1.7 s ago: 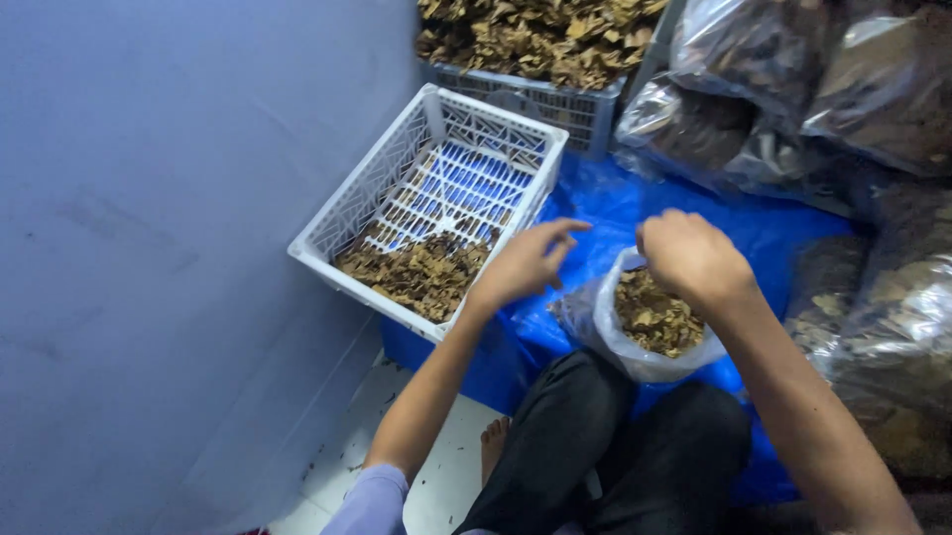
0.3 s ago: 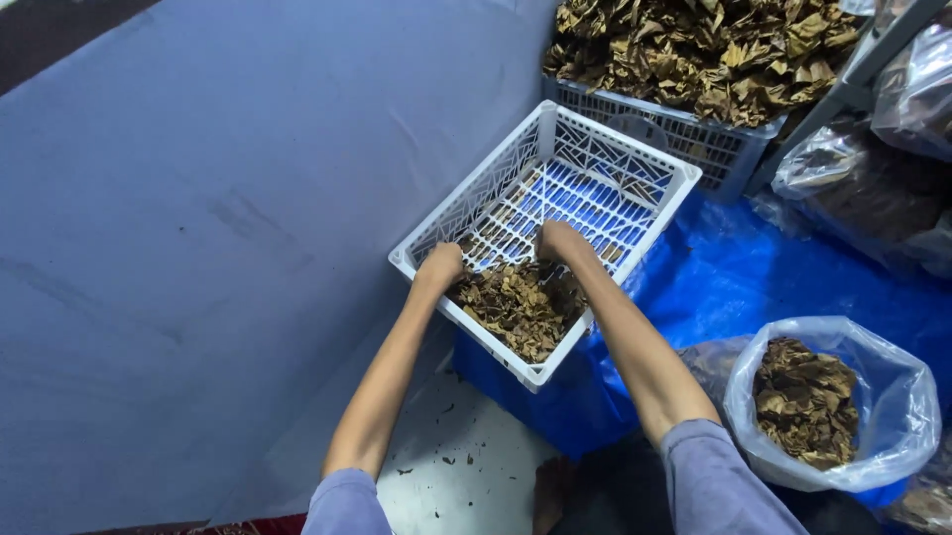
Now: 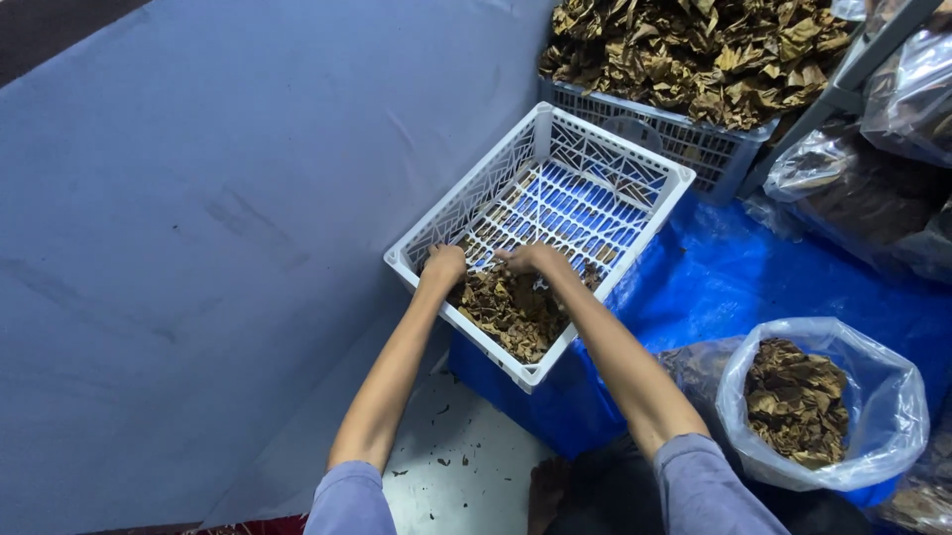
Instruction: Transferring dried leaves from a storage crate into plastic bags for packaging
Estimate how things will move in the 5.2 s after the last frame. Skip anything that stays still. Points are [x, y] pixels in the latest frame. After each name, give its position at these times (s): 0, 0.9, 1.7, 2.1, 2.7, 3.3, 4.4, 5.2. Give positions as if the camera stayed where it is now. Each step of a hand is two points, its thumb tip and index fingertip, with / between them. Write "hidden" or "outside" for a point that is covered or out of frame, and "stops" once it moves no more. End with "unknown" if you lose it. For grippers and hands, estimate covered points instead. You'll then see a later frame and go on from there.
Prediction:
handful of dried leaves: hidden [487, 267] [493, 259] [495, 250] [490, 231] [479, 234] [526, 232] [730, 296]
left hand: [460, 279]/[452, 261] [486, 241]/[482, 256] [489, 237]/[468, 245] [493, 225]/[488, 239] [472, 215]/[494, 221] [443, 218]/[480, 207] [486, 209]/[514, 200] [700, 246]/[751, 259]
right hand: [495, 256]/[519, 266] [486, 247]/[495, 254] [490, 270]/[493, 267] [486, 244]/[493, 241] [470, 227]/[472, 218] [457, 226]/[464, 225] [554, 200]/[548, 191] [795, 282]/[779, 270]

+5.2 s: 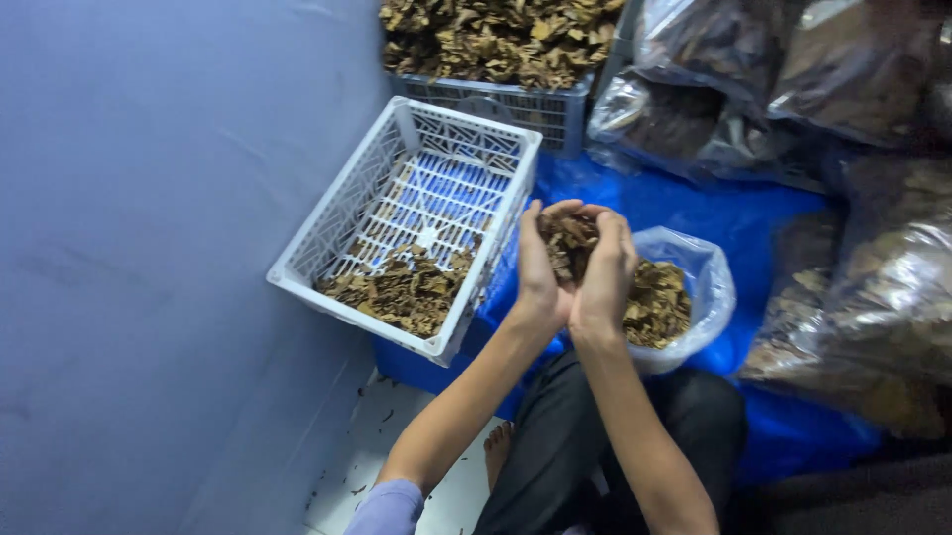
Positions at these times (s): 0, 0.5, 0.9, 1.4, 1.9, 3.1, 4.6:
handful of dried leaves: [568, 242] [665, 270] [653, 287] [646, 288] hidden hidden hidden
left hand: [539, 206]/[579, 207] [653, 223]/[673, 231] [659, 256]/[669, 250] [631, 278]/[653, 261] [621, 278]/[608, 243] [594, 282]/[606, 261] [416, 244]/[414, 239]
right hand: [606, 217]/[593, 210] [688, 246]/[681, 240] [666, 263]/[669, 241] [657, 298]/[657, 275] [657, 303]/[655, 285] [638, 335]/[625, 320] [450, 246]/[448, 231]

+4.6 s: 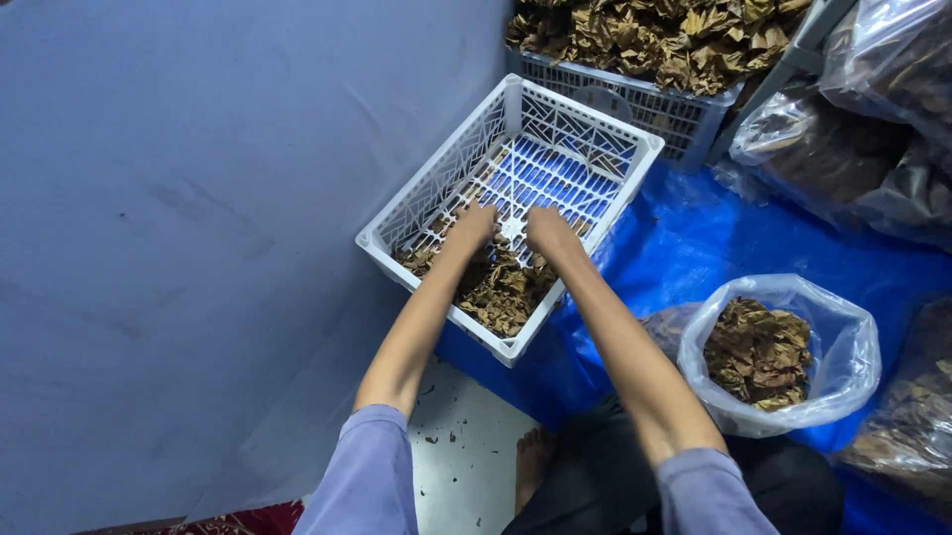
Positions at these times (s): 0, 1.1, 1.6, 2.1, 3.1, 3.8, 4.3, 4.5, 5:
handful of dried leaves: hidden hidden hidden hidden hidden [505, 273] [504, 269] [503, 265] [501, 253]
left hand: [494, 230]/[492, 223] [505, 252]/[503, 239] [486, 269]/[493, 267] [504, 260]/[499, 264] [500, 268]/[493, 271] [498, 270]/[491, 272] [497, 267]/[490, 271] [495, 268]/[486, 273] [500, 245]/[499, 251]
right hand: [532, 240]/[532, 224] [519, 272]/[536, 270] [507, 274]/[527, 279] [501, 292]/[533, 285] [516, 288]/[534, 286] [513, 274]/[529, 274] [502, 268]/[504, 265] [498, 271]/[504, 261] [505, 258]/[500, 247]

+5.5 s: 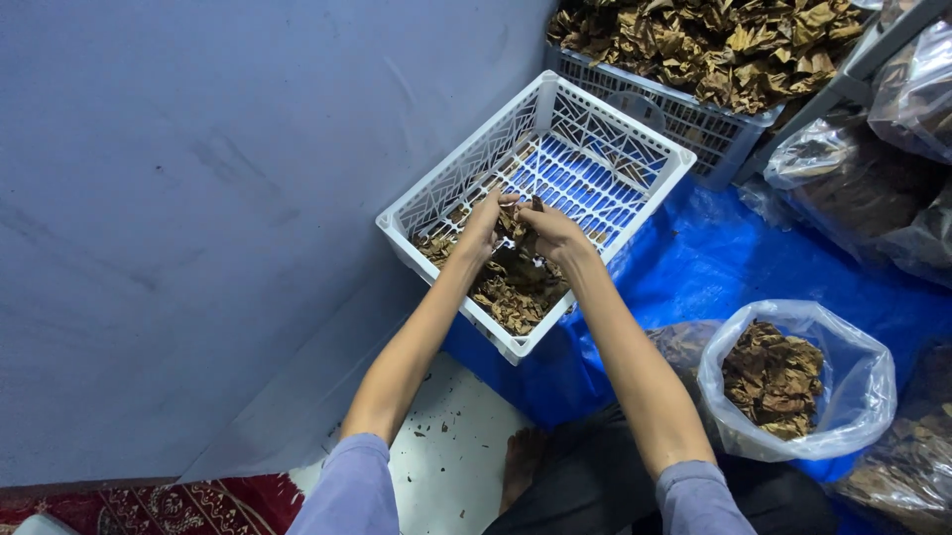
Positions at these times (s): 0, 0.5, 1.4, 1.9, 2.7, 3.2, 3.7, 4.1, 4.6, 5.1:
handful of dried leaves: [512, 224] [505, 210] [761, 319] [792, 349] hidden hidden hidden hidden hidden hidden
left hand: [495, 188]/[517, 194] [481, 181]/[495, 166] [749, 261]/[771, 260] [827, 335]/[810, 315] [745, 320]/[782, 315] [533, 221]/[539, 211] [484, 248]/[482, 229] [487, 237]/[489, 242] [504, 206]/[493, 227] [489, 186]/[498, 205]
right hand: [517, 216]/[517, 208] [513, 197]/[522, 182] [785, 309]/[820, 290] [824, 326]/[824, 303] [803, 336]/[792, 321] [555, 253]/[546, 240] [502, 268]/[502, 231] [506, 266]/[496, 245] [496, 251]/[499, 230] [494, 207]/[503, 193]

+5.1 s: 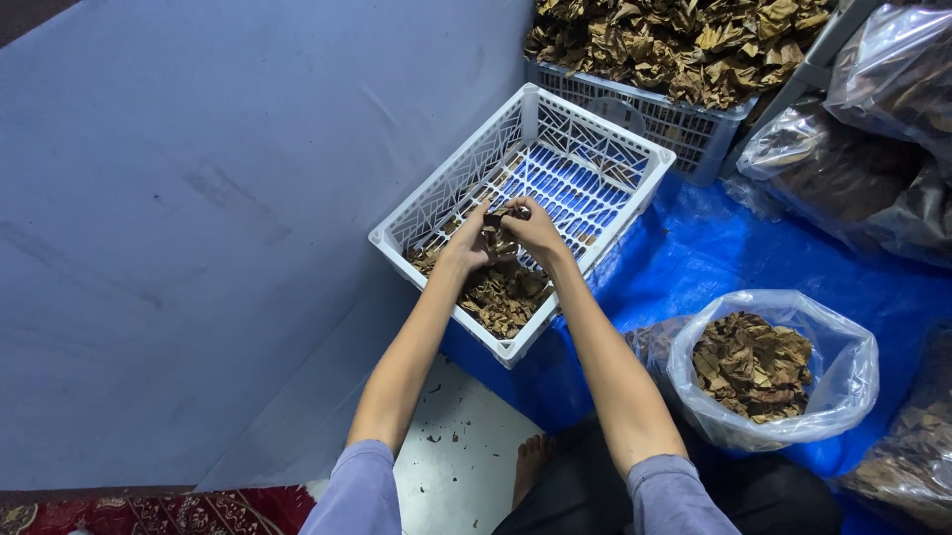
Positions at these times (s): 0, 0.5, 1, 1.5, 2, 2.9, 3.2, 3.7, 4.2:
handful of dried leaves: [498, 233] [504, 216] [557, 217] [775, 307] [830, 355] hidden hidden hidden hidden
left hand: [487, 198]/[498, 216] [486, 199]/[503, 202] [519, 207]/[552, 208] [715, 258]/[772, 268] [824, 320]/[830, 324] [812, 321]/[810, 293] [713, 330]/[701, 312] [728, 334]/[723, 325] [736, 335]/[729, 323]
right hand: [493, 218]/[502, 204] [503, 205]/[504, 195] [559, 199]/[558, 188] [833, 290]/[826, 279] [868, 328]/[877, 312] [809, 369]/[796, 359] [711, 380]/[717, 337] [750, 397]/[714, 354] [745, 381]/[755, 336]

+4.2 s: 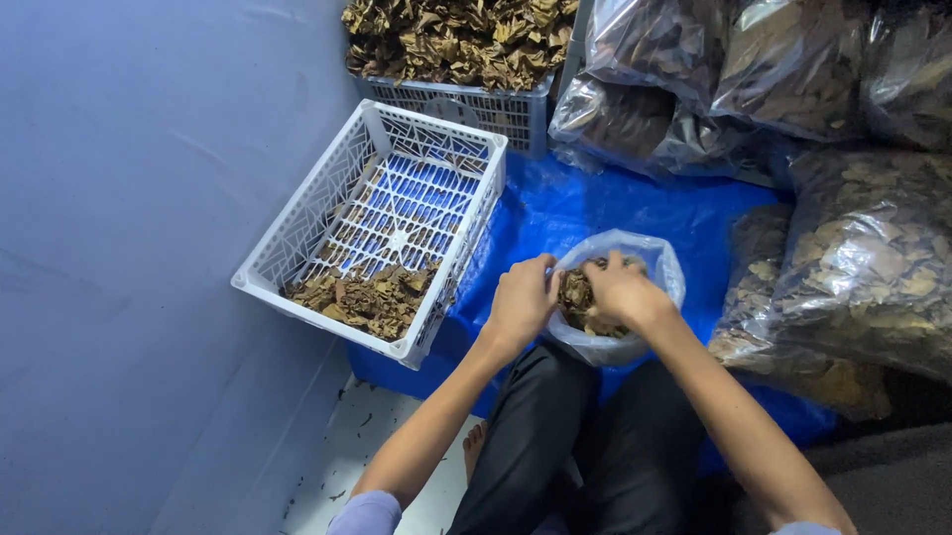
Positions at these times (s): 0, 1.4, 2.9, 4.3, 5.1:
left hand: [557, 274]/[555, 267] [337, 241]/[344, 225] [333, 271]/[335, 266] [361, 272]/[356, 292] [366, 272]/[359, 273]
right hand: [590, 313]/[591, 274] [451, 255]/[445, 244] [421, 265]/[440, 258] [367, 275]/[385, 276] [372, 282]/[376, 282]

